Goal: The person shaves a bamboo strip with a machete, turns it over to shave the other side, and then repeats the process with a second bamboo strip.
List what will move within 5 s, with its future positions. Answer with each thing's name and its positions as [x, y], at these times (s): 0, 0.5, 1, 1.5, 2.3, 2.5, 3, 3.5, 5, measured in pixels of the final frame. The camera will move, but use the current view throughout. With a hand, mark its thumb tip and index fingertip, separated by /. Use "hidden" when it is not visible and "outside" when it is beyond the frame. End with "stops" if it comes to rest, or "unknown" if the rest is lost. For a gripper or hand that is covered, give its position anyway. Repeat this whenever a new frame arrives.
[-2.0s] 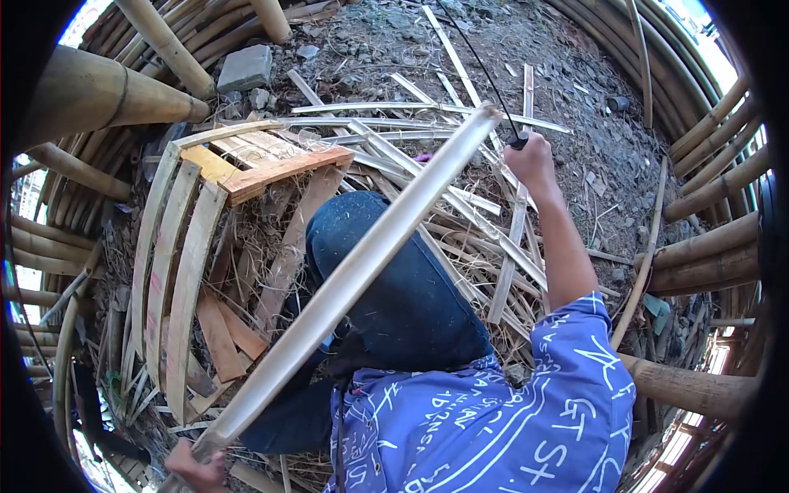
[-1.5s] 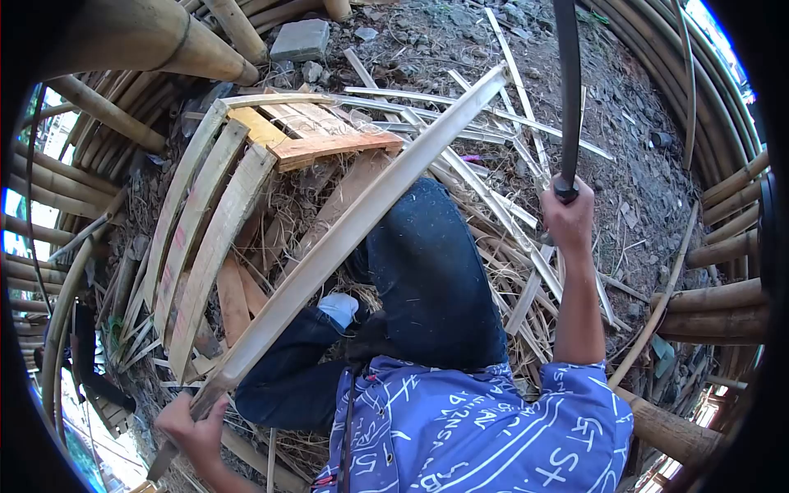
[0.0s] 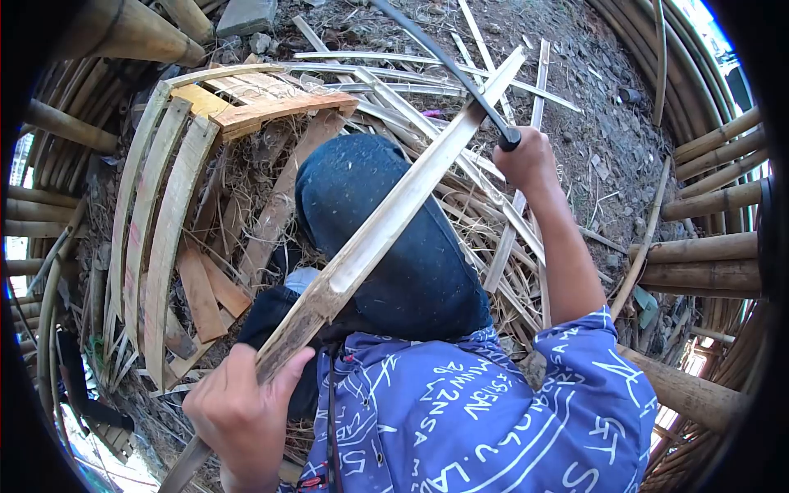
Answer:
long split bamboo strip: [339, 281] [326, 319] [344, 274] [335, 295] [330, 289] [331, 288] [326, 311] [314, 312] [387, 216]
machete with dark handle: [446, 62] [526, 50] [379, 70] [451, 74] [520, 67] [445, 75] [529, 84] [546, 64] [513, 70]
left hand: [303, 349]/[253, 376] [264, 405]/[219, 413] [296, 341]/[255, 375] [297, 374]/[247, 401] [275, 374]/[228, 377] [263, 387]/[211, 396] [252, 393]/[197, 401] [263, 380]/[208, 404] [364, 266]/[309, 290]
right hand: [502, 140]/[506, 143] [536, 129]/[539, 135] [476, 172]/[483, 175] [493, 143]/[497, 149] [516, 146]/[523, 154] [517, 148]/[521, 151] [526, 164]/[529, 166] [532, 147]/[535, 152] [507, 150]/[512, 152]

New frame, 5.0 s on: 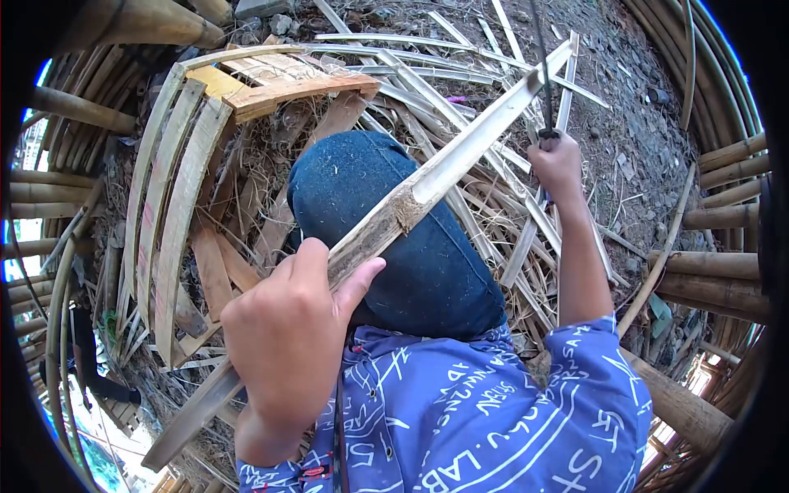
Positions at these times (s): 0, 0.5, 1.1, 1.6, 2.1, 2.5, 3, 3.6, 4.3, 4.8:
long split bamboo strip: [401, 210] [414, 160] [411, 147] [409, 144] [410, 148] [411, 142] [402, 150] [346, 174] [362, 173] [362, 154]
machete with dark handle: [542, 59] [408, 63] [449, 32] [360, 20] [331, 52] [327, 69] [370, 93] [410, 111] [369, 79] [400, 32]
left hand: [373, 261]/[315, 284] [391, 210]/[327, 238] [389, 198]/[329, 228] [388, 198]/[331, 226] [389, 206]/[334, 229] [383, 206]/[332, 233] [368, 220]/[316, 244] [313, 243]/[265, 269] [338, 233]/[284, 264] [332, 219]/[281, 243]
right hand: [534, 143]/[539, 145] [515, 169]/[525, 159] [496, 177]/[513, 165] [459, 162]/[469, 154] [468, 157]/[476, 158] [478, 137]/[486, 136] [502, 128]/[510, 126] [519, 133]/[526, 132] [502, 133]/[506, 136] [498, 152]/[506, 157]

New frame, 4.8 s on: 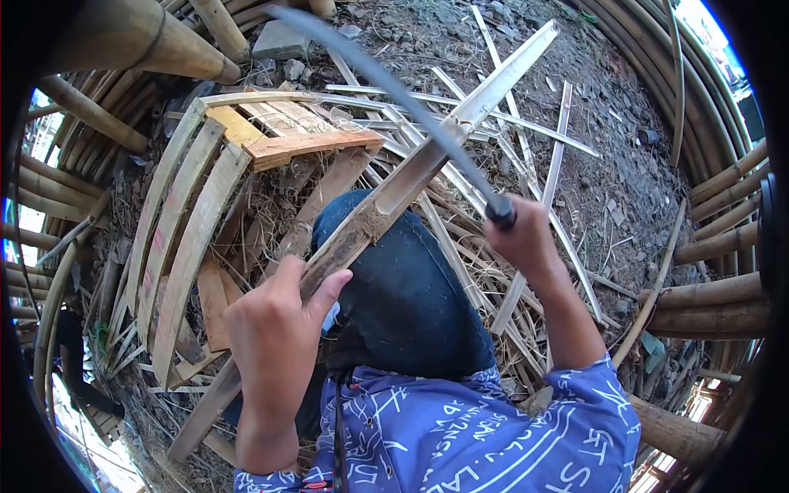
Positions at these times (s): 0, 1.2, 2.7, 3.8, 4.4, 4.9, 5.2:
long split bamboo strip: [372, 218] [409, 212] [363, 261] [423, 202] [431, 198] [451, 222] [452, 237]
machete with dark handle: [407, 101] [463, 181] [615, 95] [595, 112] [540, 136] [391, 144] [423, 144]
left hand: [345, 271]/[300, 288] [382, 257]/[334, 275] [333, 302]/[290, 290] [303, 307]/[299, 298] [334, 327]/[329, 324] [329, 353]/[322, 355] [334, 358]/[328, 358]
right hand: [488, 213]/[495, 217] [463, 242]/[474, 234] [532, 173]/[536, 180] [527, 139]/[519, 120] [534, 229]/[534, 226] [498, 241]/[502, 224] [518, 240]/[522, 229]

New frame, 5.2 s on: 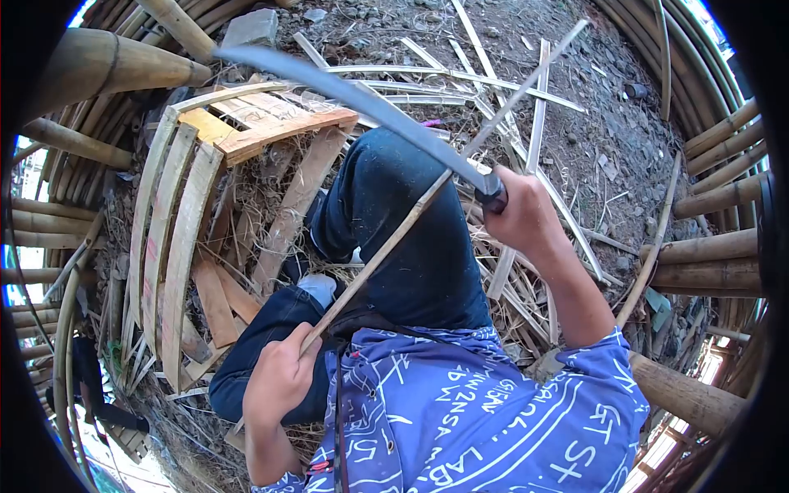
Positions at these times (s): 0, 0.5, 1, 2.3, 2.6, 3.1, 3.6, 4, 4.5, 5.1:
long split bamboo strip: [423, 203] [408, 214] [414, 211] [407, 227] [398, 231] [402, 159] [306, 68] [194, 241] [269, 217] [530, 83]
machete with dark handle: [382, 113] [489, 73] [450, 113] [476, 89] [420, 92] [493, 22] outside outside [535, 59] [634, 81]
left hand: [318, 337]/[313, 338] [308, 349]/[303, 357] [307, 341]/[301, 348] [300, 354]/[296, 362] [302, 359]/[300, 369] [304, 307]/[318, 335] [220, 272]/[237, 284] [151, 299]/[123, 292] [247, 239]/[217, 232] [345, 194]/[324, 133]
right hand: [493, 199]/[497, 188] [531, 151]/[528, 148] [498, 189]/[504, 187] [506, 190]/[516, 198] [508, 162]/[514, 161] [494, 159]/[506, 173] [406, 194]/[421, 200] [505, 143]/[521, 110] [542, 169]/[559, 165] [672, 158]/[688, 168]

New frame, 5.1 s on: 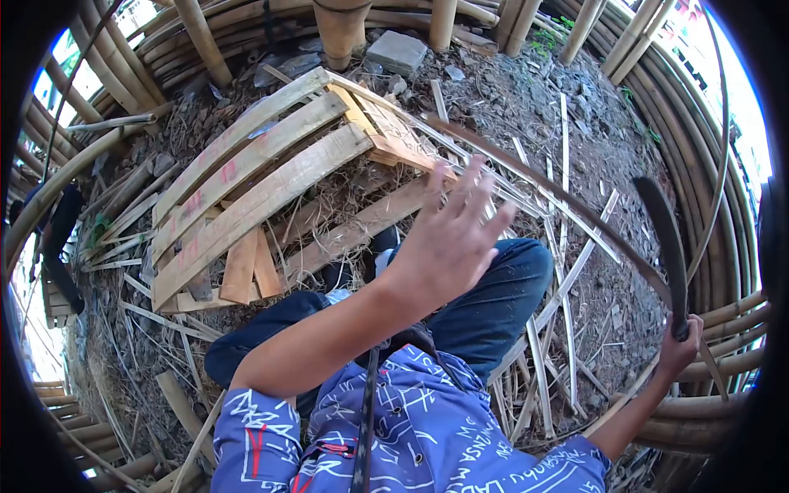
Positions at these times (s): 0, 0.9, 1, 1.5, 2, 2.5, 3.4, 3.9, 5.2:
long split bamboo strip: [604, 228] [652, 234] [644, 221] [567, 225] [505, 208] [477, 249] [482, 283] [491, 281] [484, 278]
machete with dark handle: [672, 253] [704, 159] [702, 160] [611, 231] [653, 223] [530, 174] [498, 217] [505, 210] [577, 171]
left hand: [494, 246]/[512, 201] [453, 294]/[452, 237] [462, 295]/[459, 236] [446, 300]/[432, 296] [371, 327]/[363, 334] [318, 368]/[317, 365] [331, 361]/[328, 360] [334, 360]/[326, 360] [335, 385]/[327, 387]
right hand: [675, 314]/[683, 323] [694, 152]/[689, 170] [689, 155]/[683, 170] [545, 234]/[543, 244] [558, 273]/[562, 281] [549, 283]/[555, 278] [539, 296]/[548, 297] [555, 282]/[564, 280] [613, 238]/[616, 239]

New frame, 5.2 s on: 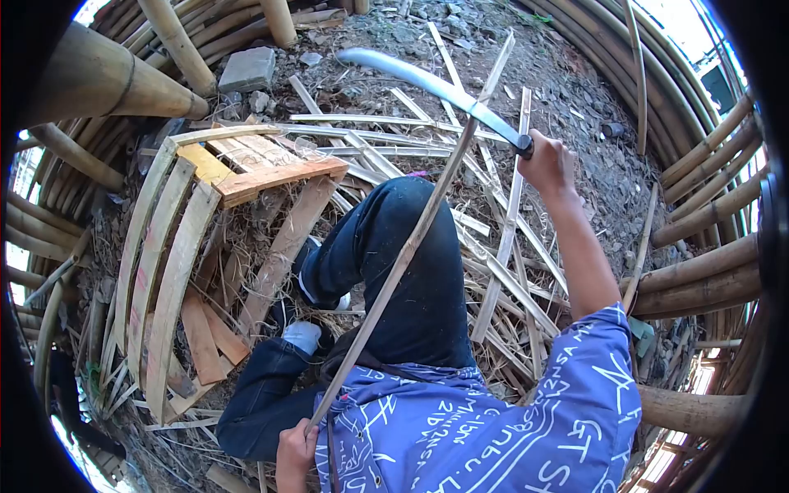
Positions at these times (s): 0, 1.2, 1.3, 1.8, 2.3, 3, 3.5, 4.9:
long split bamboo strip: [407, 253] [400, 253] [398, 258] [386, 260] [351, 278] [355, 251] [388, 289] [428, 223]
machete with dark handle: [450, 94] [492, 78] [462, 93] [499, 81] [523, 80] [505, 73] [557, 93] [388, 161]
left hand: [315, 423]/[311, 427] [295, 416]/[291, 423] [296, 418]/[291, 425] [287, 420]/[280, 431] [267, 423]/[261, 434] [249, 452]/[245, 441] [257, 451]/[251, 461] [303, 407]/[294, 409]
right hand: [529, 144]/[533, 143] [528, 158]/[527, 157] [533, 159]/[533, 156] [535, 149]/[536, 149] [549, 131]/[551, 133] [547, 128]/[546, 129] [533, 164]/[533, 171] [499, 215]/[504, 213]

